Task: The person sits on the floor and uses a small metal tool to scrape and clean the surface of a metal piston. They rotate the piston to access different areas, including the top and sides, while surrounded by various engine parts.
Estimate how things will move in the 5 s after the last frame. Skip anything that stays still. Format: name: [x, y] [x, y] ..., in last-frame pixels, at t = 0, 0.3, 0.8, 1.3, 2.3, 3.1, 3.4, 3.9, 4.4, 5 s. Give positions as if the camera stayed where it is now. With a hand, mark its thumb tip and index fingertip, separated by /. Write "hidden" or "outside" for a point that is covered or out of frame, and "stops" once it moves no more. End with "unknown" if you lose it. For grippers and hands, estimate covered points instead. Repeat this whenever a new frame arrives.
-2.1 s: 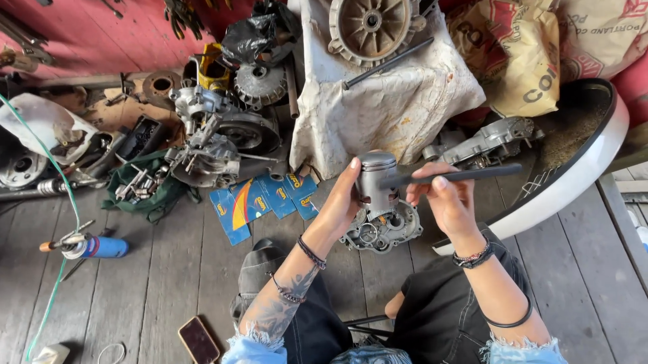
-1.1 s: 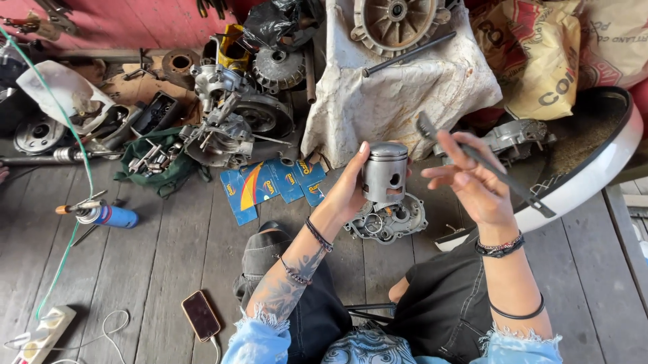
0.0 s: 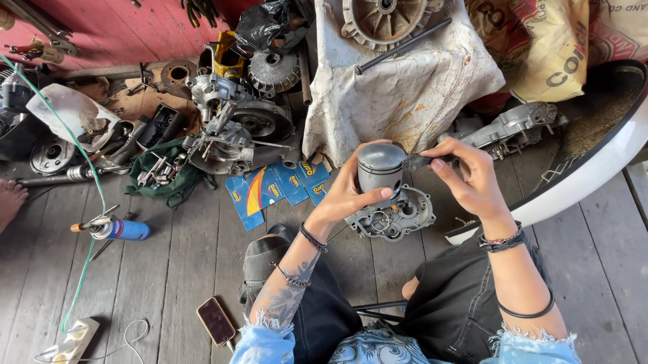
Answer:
flat dark metal scraping blade: [446, 159] [445, 168] [433, 171] [433, 162] [427, 177] [426, 183] [427, 182] [426, 180] [434, 165] [424, 185]
left hand: [394, 198]/[389, 145] [397, 198]/[389, 143] [397, 188]/[379, 138] [383, 173]/[385, 143] [380, 169]/[386, 144] [378, 167]/[385, 141] [379, 169]/[387, 143] [377, 168]/[386, 139] [380, 175]/[388, 140] [377, 178]/[382, 142]
right hand: [434, 162]/[427, 159] [428, 170]/[422, 167] [410, 178]/[410, 171] [420, 160]/[422, 158] [408, 176]/[409, 174] [402, 185]/[402, 183] [403, 185]/[405, 182] [403, 178]/[401, 179] [413, 163]/[417, 159] [400, 186]/[403, 182]

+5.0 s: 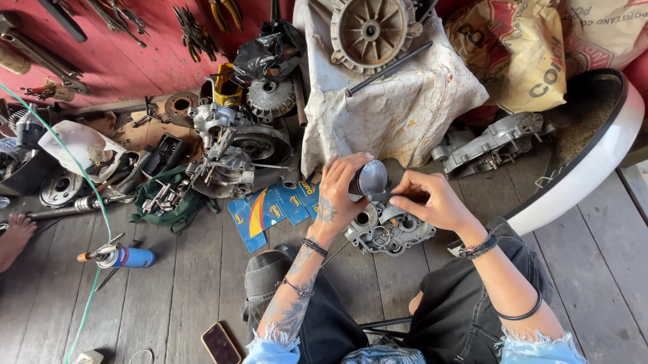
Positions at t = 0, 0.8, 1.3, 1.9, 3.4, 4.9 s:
silver metal piston: [370, 179] [355, 176] [357, 186] [363, 187] [354, 181] [358, 179]
flat dark metal scraping blade: [415, 197] [412, 189] [414, 191] [420, 182] [408, 191] [411, 186]
left hand: [370, 193]/[371, 159] [334, 160]/[354, 146] [348, 171]/[364, 151] [348, 167]/[367, 156] [352, 181]/[348, 147] [359, 172]/[343, 145]
right hand: [392, 199]/[395, 196] [398, 187]/[392, 181] [398, 196]/[389, 193] [403, 191]/[401, 186] [389, 208]/[391, 202] [390, 201]/[391, 199]

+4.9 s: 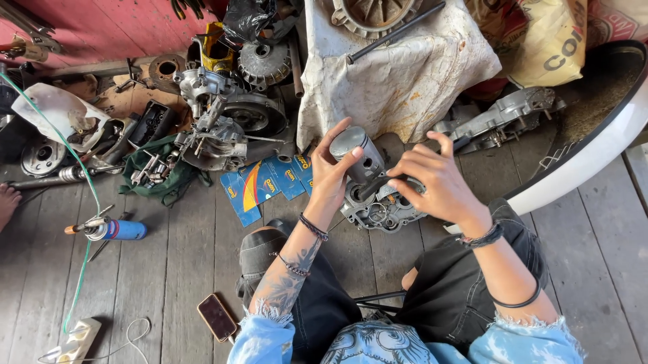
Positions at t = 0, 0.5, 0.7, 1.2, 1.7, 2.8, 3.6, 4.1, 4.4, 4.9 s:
silver metal piston: [358, 156] [360, 158] [361, 156] [363, 159] [365, 160] [363, 159] [358, 160] [356, 159] [361, 141] [367, 134]
flat dark metal scraping blade: [415, 165] [430, 157] [434, 153] [429, 157] [420, 166] [427, 159] [418, 163] [458, 141] [432, 157] [426, 165]
left hand: [360, 148]/[344, 117] [361, 153]/[347, 119] [359, 151]/[353, 122] [359, 152]/[354, 122] [361, 155]/[355, 122] [359, 150]/[352, 132] [363, 147]/[338, 141] [339, 135]/[352, 127] [333, 134]/[369, 143] [347, 139]/[363, 136]
right hand: [391, 180]/[392, 178] [406, 173]/[406, 170] [411, 168]/[413, 164] [409, 173]/[409, 172] [398, 182]/[399, 179] [408, 174]/[409, 172] [394, 179]/[397, 178] [428, 145]/[430, 139] [418, 153]/[419, 151] [408, 157]/[411, 157]

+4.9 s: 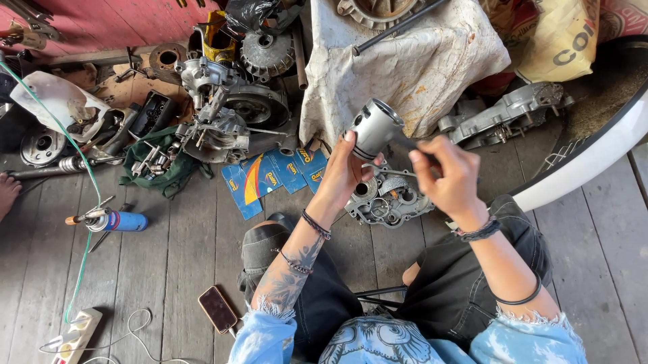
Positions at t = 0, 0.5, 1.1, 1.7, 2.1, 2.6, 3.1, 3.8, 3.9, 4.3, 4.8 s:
flat dark metal scraping blade: [432, 161] [417, 167] [419, 165] [406, 169] [411, 171] [437, 147] [417, 168] [415, 172] [423, 167] [435, 151] [414, 173]
left hand: [352, 134]/[368, 130] [363, 141]/[361, 122] [359, 140]/[355, 118] [342, 136]/[349, 123] [349, 136]/[357, 124] [363, 144]/[361, 127] [353, 140]/[353, 125] [355, 144]/[352, 127] [356, 146]/[353, 128] [363, 151]/[354, 131] [339, 140]/[344, 125]
right hand: [414, 152]/[417, 152] [399, 163]/[402, 162] [397, 157]/[401, 156] [388, 166]/[390, 164] [393, 162]/[393, 163] [422, 140]/[425, 141] [393, 162]/[396, 164] [397, 165]/[400, 166] [402, 159]/[406, 161] [423, 146]/[427, 145] [396, 167]/[398, 167]

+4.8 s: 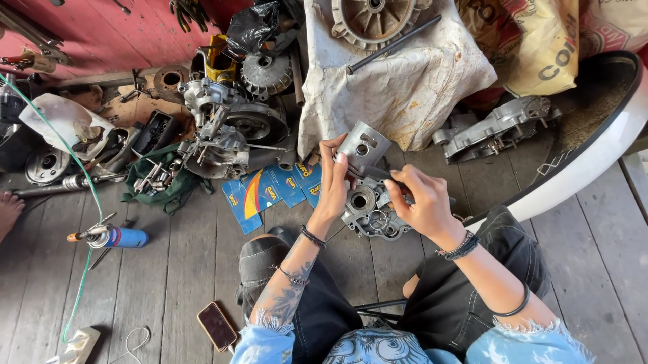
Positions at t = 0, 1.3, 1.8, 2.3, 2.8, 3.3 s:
silver metal piston: [362, 149] [366, 154] [372, 164] [372, 166] [368, 161] [367, 161]
flat dark metal scraping blade: [407, 185] [428, 162] [428, 157] [432, 155] [429, 153] [425, 162]
left hand: [334, 154]/[340, 140] [372, 172]/[349, 133] [388, 191]/[370, 137] [387, 191]/[368, 136] [384, 185]/[358, 131] [383, 186]/[357, 131]
right hand: [389, 179]/[392, 180] [414, 158]/[417, 158] [405, 166]/[407, 162] [410, 166]/[415, 161] [407, 166]/[413, 159] [403, 170]/[405, 166]

